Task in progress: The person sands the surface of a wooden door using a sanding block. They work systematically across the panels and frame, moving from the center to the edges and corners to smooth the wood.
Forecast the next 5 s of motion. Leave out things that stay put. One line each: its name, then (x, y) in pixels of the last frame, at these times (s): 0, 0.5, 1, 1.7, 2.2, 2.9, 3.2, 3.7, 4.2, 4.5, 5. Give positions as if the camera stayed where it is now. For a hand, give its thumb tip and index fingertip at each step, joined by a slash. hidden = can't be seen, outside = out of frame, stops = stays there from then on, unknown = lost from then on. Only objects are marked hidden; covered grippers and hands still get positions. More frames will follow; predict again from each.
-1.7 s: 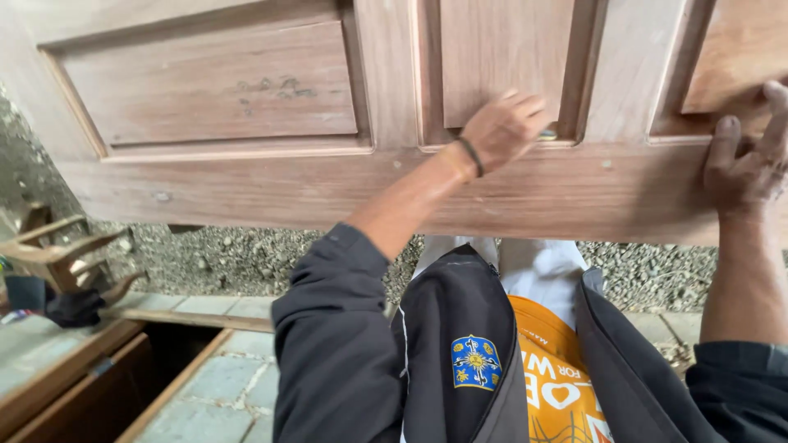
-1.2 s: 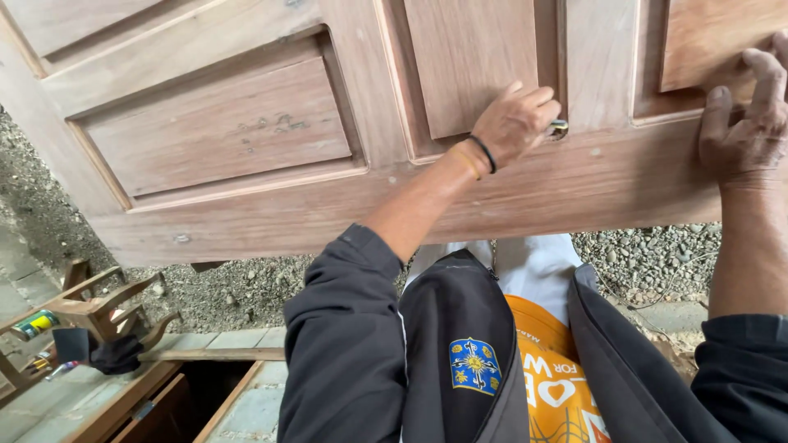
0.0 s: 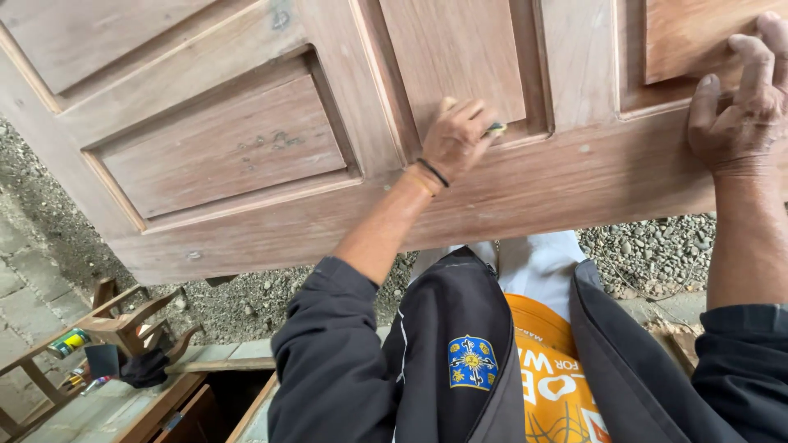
dark sanding block: (494, 129) (524, 126) (502, 134) (523, 135) (498, 133) (519, 119) (527, 113) (540, 119) (520, 137) (479, 147) (508, 137)
left hand: (501, 128)/(487, 129) (521, 123)/(517, 122) (505, 132)/(498, 126) (512, 115)/(511, 130) (501, 130)/(496, 126) (513, 122)/(510, 119) (519, 116)/(521, 114) (541, 106)/(547, 102) (494, 160)/(491, 139) (372, 144)/(345, 126) (372, 141)/(345, 124)
right hand: (715, 82)/(737, 39) (715, 84)/(739, 43) (718, 81)/(743, 41) (720, 82)/(740, 48) (727, 78)/(743, 39) (735, 75)/(753, 37) (730, 78)/(750, 38) (691, 96)/(700, 74) (522, 159)/(520, 123) (480, 165)/(480, 135) (527, 157)/(522, 125)

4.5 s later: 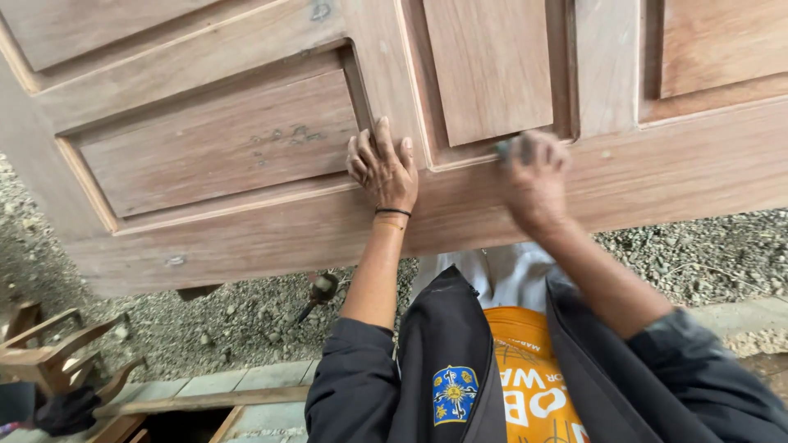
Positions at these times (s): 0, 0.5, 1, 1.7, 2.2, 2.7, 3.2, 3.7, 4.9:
dark sanding block: (512, 150) (538, 143) (591, 115) (567, 109) (569, 118) (565, 97) (564, 46) outside (552, 77)
left hand: (407, 141)/(383, 121) (407, 138)/(382, 120) (407, 137)/(382, 120) (408, 137)/(384, 119) (409, 137)/(386, 118) (408, 134)/(385, 115) (406, 131)/(383, 112) (407, 128)/(384, 110) (406, 125)/(383, 107)
right hand: (511, 168)/(514, 138) (556, 163)/(552, 132) (595, 120)/(595, 117) (559, 100)/(582, 111) (563, 117)/(581, 123) (557, 86)/(575, 102) (561, 39)/(572, 53) outside/(568, 2) (539, 53)/(566, 76)

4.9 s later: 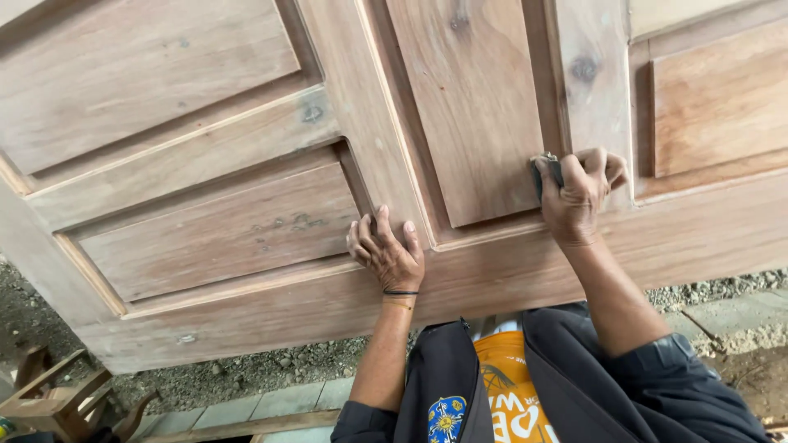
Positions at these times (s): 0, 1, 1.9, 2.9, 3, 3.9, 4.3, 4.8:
dark sanding block: (548, 175) hidden (645, 250) (635, 216) (637, 218) (594, 201) (589, 200) (579, 214)
left hand: (407, 226)/(383, 210) (406, 224)/(382, 209) (545, 243)/(547, 231) (572, 257)/(568, 218) (567, 256)/(567, 222) (402, 255)/(360, 238) (402, 253)/(361, 237) (403, 245)/(366, 225)

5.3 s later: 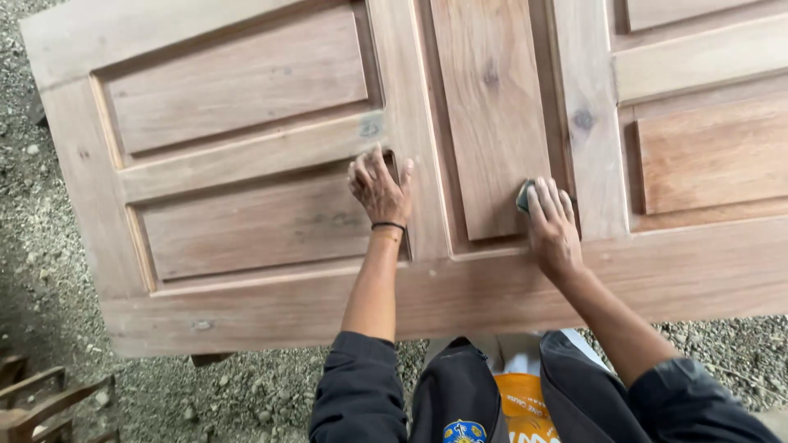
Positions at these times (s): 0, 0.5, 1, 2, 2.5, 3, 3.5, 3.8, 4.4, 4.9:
dark sanding block: (527, 197) outside (508, 8) (541, 96) outside (527, 3) (502, 42) (494, 35) outside outside
left hand: (409, 164)/(376, 147) (391, 112)/(354, 109) (390, 114)/(354, 111) (389, 115)/(353, 113) (388, 116)/(353, 114) (388, 113)/(354, 111) (390, 110)/(352, 107) (388, 110)/(355, 108) (388, 114)/(354, 113) (392, 116)/(356, 113)
right hand: (531, 214)/(528, 188) (501, 16)/outside (518, 37)/(511, 1) (537, 99)/(544, 98) outside/(527, 9) outside/(528, 8) (498, 62)/(506, 28) (496, 47)/(496, 26) outside (496, 5)/outside

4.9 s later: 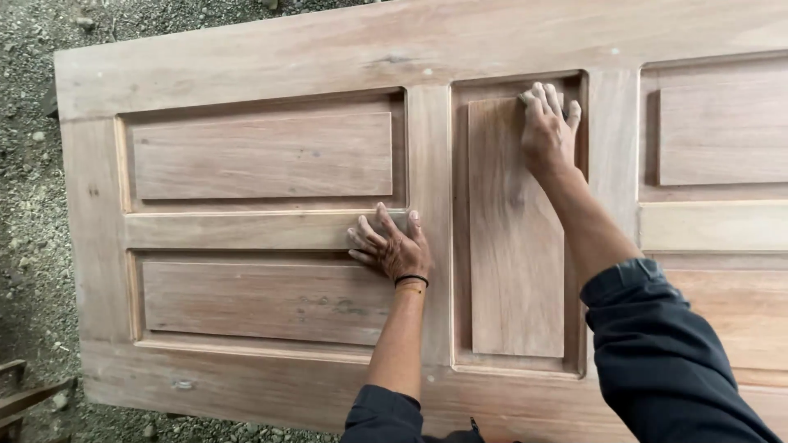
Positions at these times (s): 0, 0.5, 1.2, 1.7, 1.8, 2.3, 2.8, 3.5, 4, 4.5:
dark sanding block: (533, 98) (522, 99) (511, 188) (490, 214) (491, 216) (489, 192) (484, 224) (476, 158) (465, 181) (471, 168)
right hand: (534, 126)/(527, 104) (523, 126)/(515, 104) (518, 200)/(505, 173) (508, 222)/(491, 194) (503, 236)/(491, 213) (492, 203)/(485, 182) (499, 237)/(482, 209) (485, 171)/(472, 147) (471, 197)/(459, 176) (480, 185)/(465, 161)

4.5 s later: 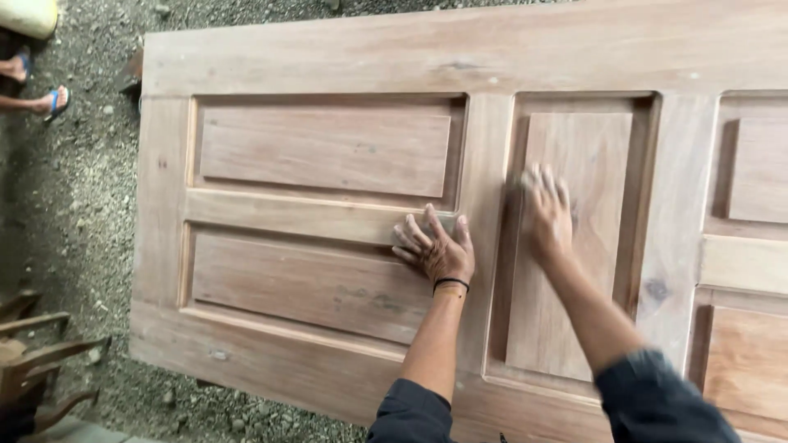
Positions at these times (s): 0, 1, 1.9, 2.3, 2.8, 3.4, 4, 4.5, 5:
dark sanding block: (527, 185) (541, 222) (589, 175) (539, 129) (514, 141) (516, 121) (527, 230) (541, 234) (582, 131)
right hand: (534, 202)/(522, 176) (552, 242)/(542, 214) (589, 197)/(584, 167) (550, 159)/(534, 131) (518, 168)/(508, 136) (521, 149)/(514, 122) (523, 242)/(517, 208) (537, 248)/(525, 221) (574, 152)/(560, 126)

